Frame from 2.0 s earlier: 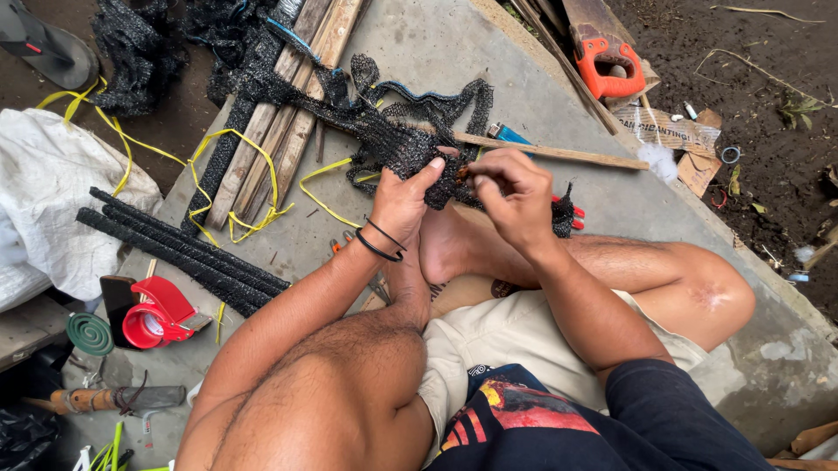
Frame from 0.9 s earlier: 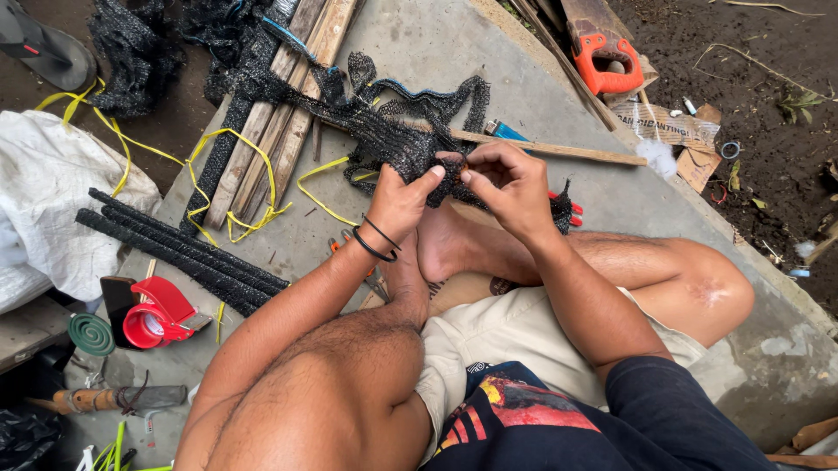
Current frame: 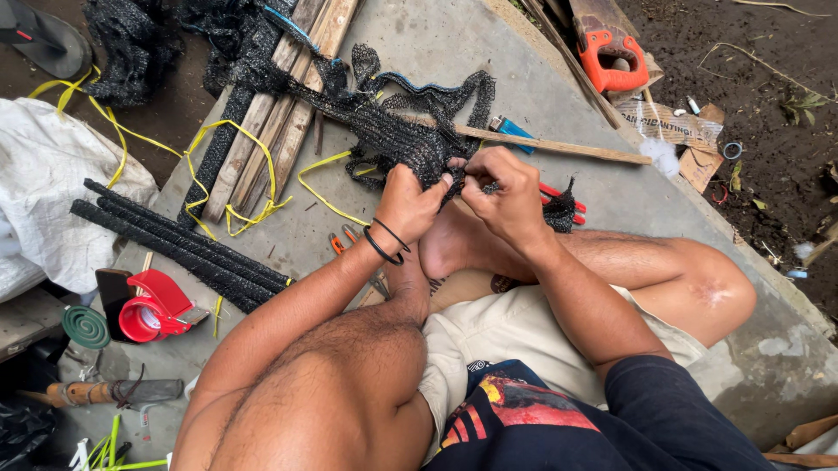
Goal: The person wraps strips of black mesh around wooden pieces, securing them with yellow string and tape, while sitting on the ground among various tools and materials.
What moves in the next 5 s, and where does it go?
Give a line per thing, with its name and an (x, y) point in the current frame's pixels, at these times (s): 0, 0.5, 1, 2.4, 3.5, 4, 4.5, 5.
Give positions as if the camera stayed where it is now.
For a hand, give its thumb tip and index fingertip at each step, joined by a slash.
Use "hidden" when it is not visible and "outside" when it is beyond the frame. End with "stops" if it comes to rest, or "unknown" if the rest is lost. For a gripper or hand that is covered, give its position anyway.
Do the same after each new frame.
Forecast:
small dry orange leaf: (464, 168) (463, 170) (464, 168) hidden (466, 168) (459, 167) (464, 168) (526, 115)
left hand: (450, 175)/(457, 162) (443, 170)/(451, 162) (442, 171)/(455, 159) (439, 171)/(449, 156) (449, 173)/(448, 153) (441, 173)/(440, 156) (445, 176)/(447, 159) (436, 172)/(440, 148)
right hand: (468, 177)/(472, 170) (477, 170)/(473, 161) (490, 163)/(480, 156) (616, 98)/(616, 89) (478, 168)/(480, 158) (466, 174)/(467, 158) (480, 166)/(474, 160) (541, 125)/(539, 115)

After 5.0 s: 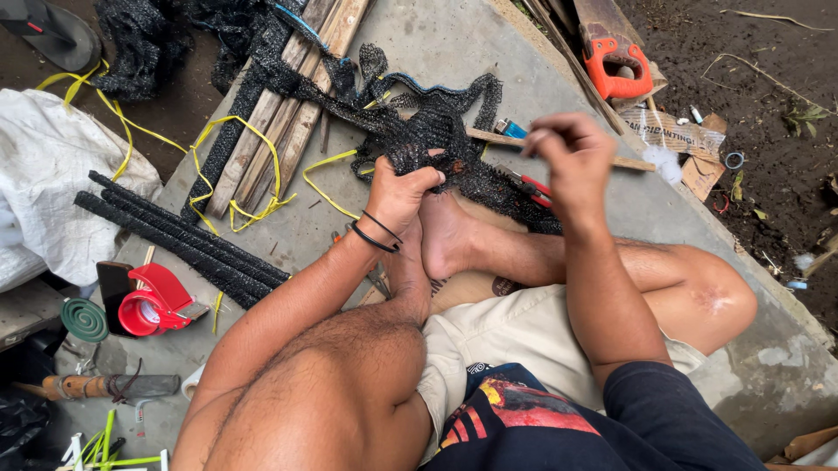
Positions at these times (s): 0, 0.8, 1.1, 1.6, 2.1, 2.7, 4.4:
black mesh strip: (426, 140) (428, 141) (429, 142) (428, 144) (290, 72) (233, 78) hidden
small dry orange leaf: (525, 117) (647, 5) stops
left hand: (439, 175)/(443, 150) (457, 183)/(458, 175) (457, 184)/(461, 174) (454, 186)/(458, 176) (48, 6)/outside outside/(53, 163) unknown
right hand: (544, 131)/(542, 121) (478, 179)/(478, 170) (487, 170)/(486, 167) (491, 168)/(487, 160) (553, 128)/(563, 104) (525, 158)/(533, 135) (528, 128)/(525, 110)

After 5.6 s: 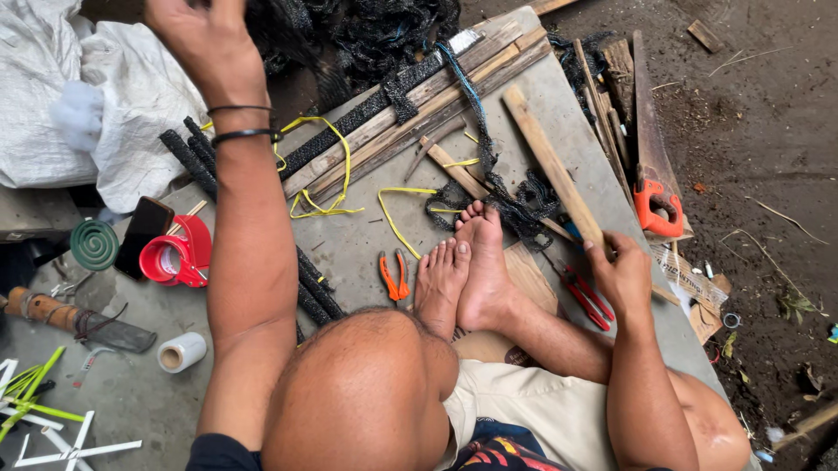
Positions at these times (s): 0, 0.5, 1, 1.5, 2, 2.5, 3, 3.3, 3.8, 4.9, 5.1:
black mesh strip: hidden (277, 56) (280, 86) (308, 83) (383, 104) (446, 117) (488, 115) (480, 89) (455, 106) (434, 110) (439, 112)
narrow black mesh strip with blue edge: (490, 164) (490, 164) (490, 164) (550, 117) (562, 161) (643, 174) stops
short wide wooden slat: (555, 170) (608, 222) stops
long thin wooden slat: hidden hidden (440, 103) (564, 98) (544, 157) (817, 260) (646, 126) (535, 106) (525, 135) (524, 141) (522, 148)
long pale wooden slat: hidden hidden (442, 107) (565, 102) (548, 160) (822, 264) (652, 130) (542, 110) (542, 117) (547, 112) (531, 118)
right hand: (589, 242)/(601, 233) (535, 105)/(537, 82) (502, 70)/(497, 63) (633, 82)/(639, 87) (644, 246)/(666, 219) outside (665, 252)/(653, 261) (612, 253)/(604, 265) (609, 252)/(603, 259) (626, 257)/(619, 260) (612, 260)/(601, 264)

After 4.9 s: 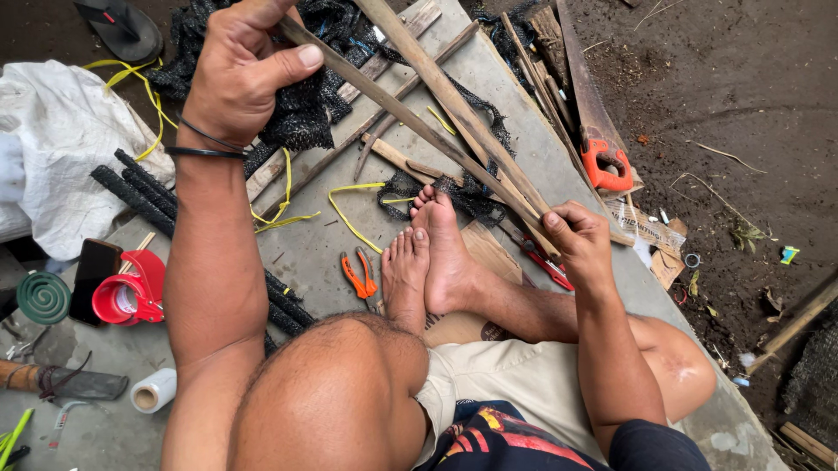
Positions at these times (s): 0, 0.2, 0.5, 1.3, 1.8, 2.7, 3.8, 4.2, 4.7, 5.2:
black mesh strip: (304, 111) (305, 112) (321, 94) (353, 160) (359, 159) (376, 167) (387, 142) (383, 147) (342, 153) (319, 120)
long thin wooden slat: (412, 124) (411, 131) (407, 107) (467, 117) (455, 115) (448, 127) (328, 63) (305, 64) (370, 89) (480, 61)
long pale wooden slat: (445, 94) (429, 103) (424, 96) (461, 122) (473, 120) (499, 131) (552, 117) (532, 148) (528, 132) (528, 132)
left hand: (317, 59)/(318, 10) (318, 54)/outside (310, 15)/outside (495, 187)/(489, 173) (490, 183)/(488, 183) (482, 189)/(480, 186) (372, 76)/(370, 82) (369, 90)/(371, 94) (440, 165)/(437, 151) (302, 99)/(263, 53)
right hand: (546, 215)/(543, 220) (535, 221)/(527, 227) (523, 223)/(519, 223) (499, 215)/(494, 229) (500, 211)/(491, 225) (499, 213)/(490, 225) (570, 186)/(575, 190) (544, 200)/(555, 187) (484, 227)/(479, 212) (539, 192)/(536, 185)

